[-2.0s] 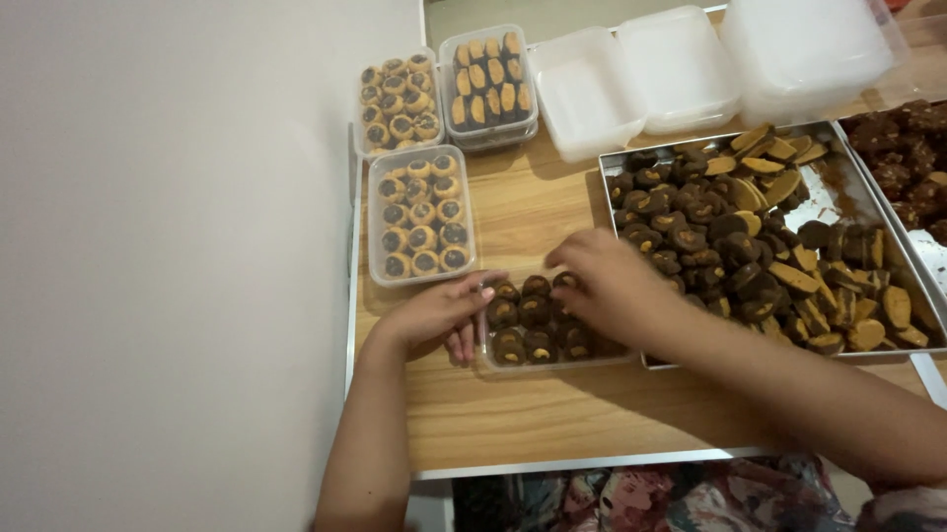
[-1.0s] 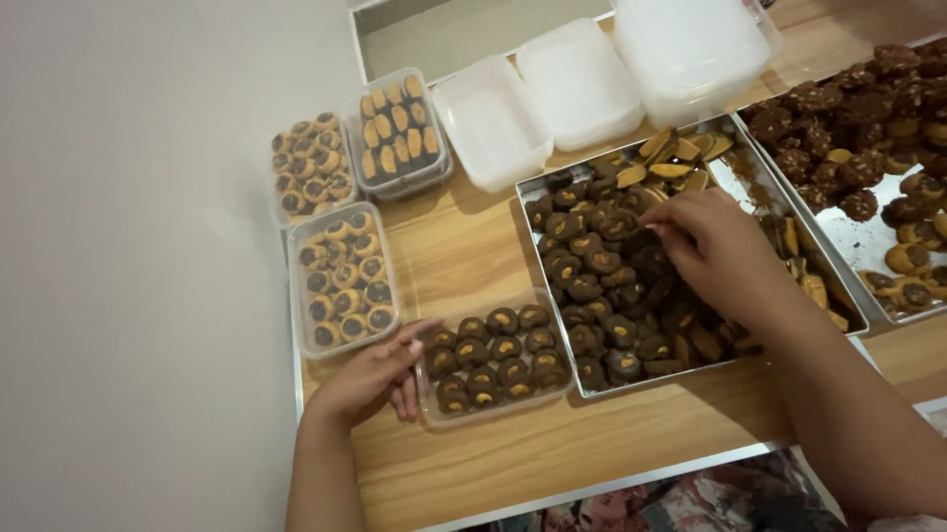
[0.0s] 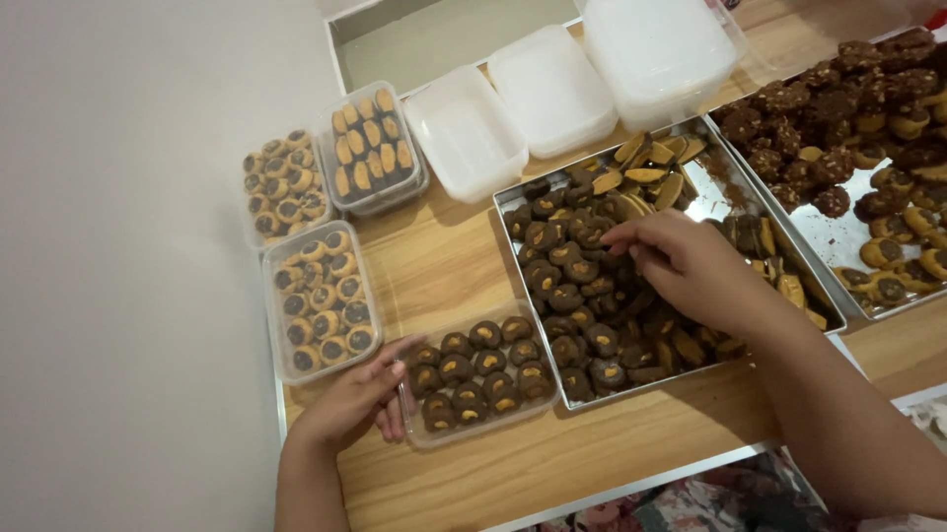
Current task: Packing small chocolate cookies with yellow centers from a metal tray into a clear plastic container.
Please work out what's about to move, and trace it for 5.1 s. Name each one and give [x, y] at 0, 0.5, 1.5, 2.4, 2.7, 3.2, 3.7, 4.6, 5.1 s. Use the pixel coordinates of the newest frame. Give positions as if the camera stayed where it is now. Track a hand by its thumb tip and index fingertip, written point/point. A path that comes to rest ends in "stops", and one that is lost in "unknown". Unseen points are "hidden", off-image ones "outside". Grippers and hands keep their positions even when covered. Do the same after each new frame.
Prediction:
dark round chocolate cookie: [700, 235] [700, 235] [700, 235] [700, 235] [700, 235] [700, 229] [707, 208] [616, 291] [616, 316]
right hand: [641, 254]/[604, 243] [641, 273]/[597, 242] [619, 279]/[610, 262] [710, 192]/[699, 176] [736, 215]/[722, 192] [716, 239]/[689, 222] [708, 215]/[705, 204] [618, 311]/[611, 291] [628, 261]/[616, 240]

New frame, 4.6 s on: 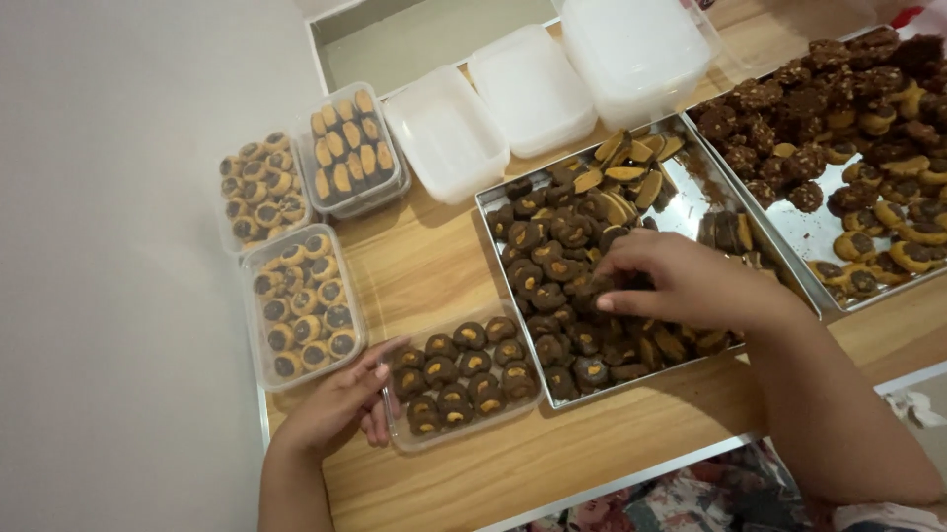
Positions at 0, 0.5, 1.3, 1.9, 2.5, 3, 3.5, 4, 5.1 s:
dark round chocolate cookie: [599, 287] [599, 311] [599, 311] [599, 311] hidden hidden hidden hidden hidden
right hand: [601, 306]/[594, 287] [610, 257]/[598, 236] [652, 213]/[655, 210] [656, 202]/[645, 200] [598, 254]/[596, 252] [643, 183]/[640, 191] [658, 174]/[655, 184] [678, 155]/[665, 171] [691, 149]/[668, 164]

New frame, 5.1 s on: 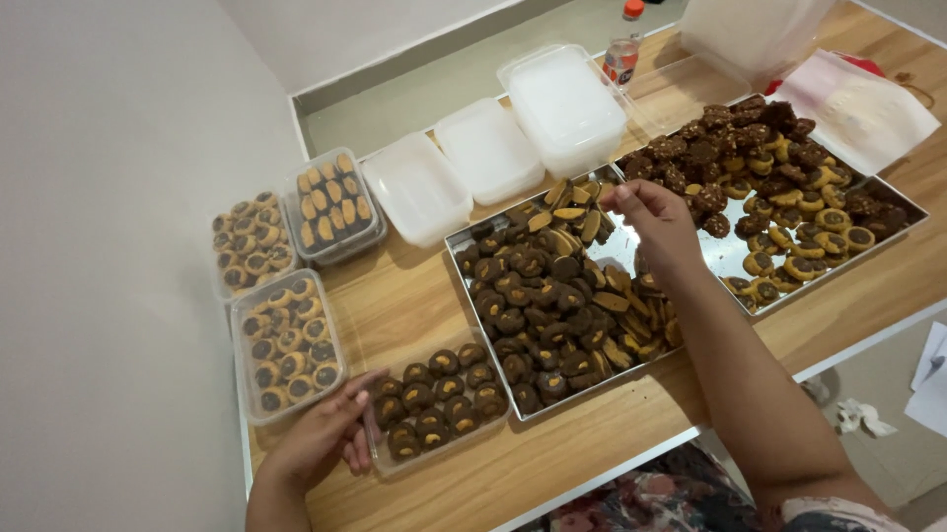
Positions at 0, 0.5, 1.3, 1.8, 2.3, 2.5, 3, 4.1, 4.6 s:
right hand: [620, 189]/[604, 202] [621, 188]/[606, 204] [623, 187]/[608, 202] [728, 185]/[702, 195] [809, 214]/[787, 221] [822, 216]/[798, 221] [825, 219]/[804, 225] [837, 222]/[810, 226] [836, 222]/[811, 228]

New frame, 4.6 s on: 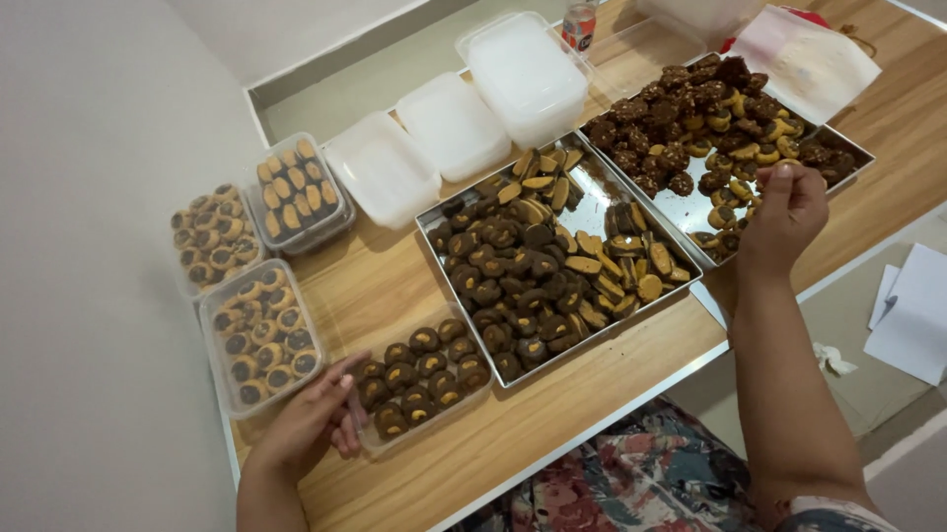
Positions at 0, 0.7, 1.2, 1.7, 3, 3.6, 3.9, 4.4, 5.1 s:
right hand: [788, 167]/[765, 175] [789, 168]/[768, 175] [791, 168]/[768, 176] [793, 170]/[770, 178] [799, 170]/[775, 184] [800, 169]/[776, 183] [761, 174]/[748, 198] [619, 199]/[610, 187] [564, 220]/[531, 204]

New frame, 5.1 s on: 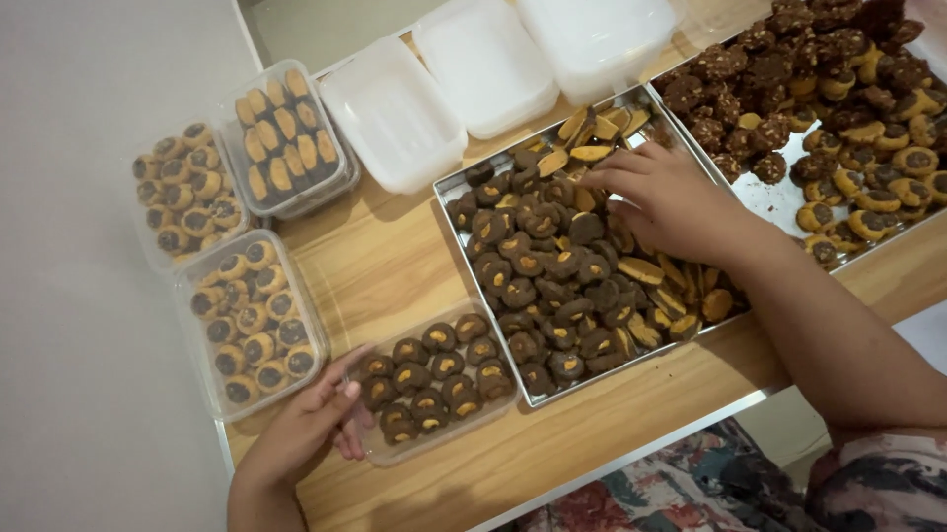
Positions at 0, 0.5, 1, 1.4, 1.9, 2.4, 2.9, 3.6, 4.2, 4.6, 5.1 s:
round chocolate cookie with yellow center: hidden hidden hidden hidden hidden hidden [564, 315] [589, 292] [581, 300] [519, 348] [449, 372]
right hand: [621, 209]/[581, 185] [601, 231]/[578, 218] [604, 241]/[580, 229] [623, 236]/[597, 234] [604, 248]/[586, 234] [603, 242]/[589, 210] [564, 336]/[554, 315] [588, 307]/[577, 279] [586, 305]/[570, 290] [530, 365]/[507, 333] [469, 378]/[459, 360]

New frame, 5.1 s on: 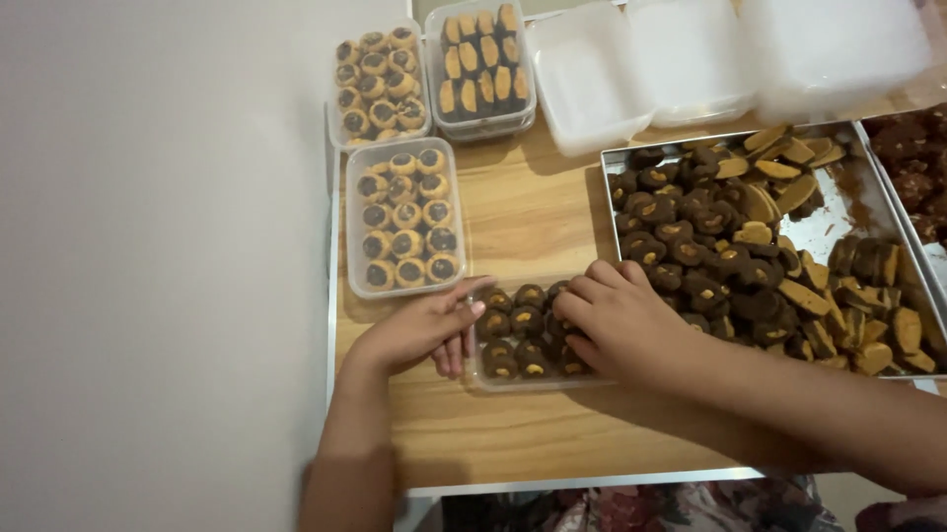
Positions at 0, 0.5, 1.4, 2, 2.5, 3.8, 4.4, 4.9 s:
left hand: [479, 308]/[495, 282] [480, 306]/[491, 280] [459, 326]/[460, 311] [371, 418]/[371, 419] [492, 432]/[449, 396] [679, 492]/[706, 454] [695, 461]/[678, 458] [542, 292]/[544, 267]
right hand: [574, 340]/[573, 320] [566, 332]/[570, 315] [752, 270]/[753, 252] [755, 280]/[751, 266] [755, 279]/[747, 267] [698, 325]/[679, 275] [705, 317]/[690, 275] [702, 308]/[690, 281]

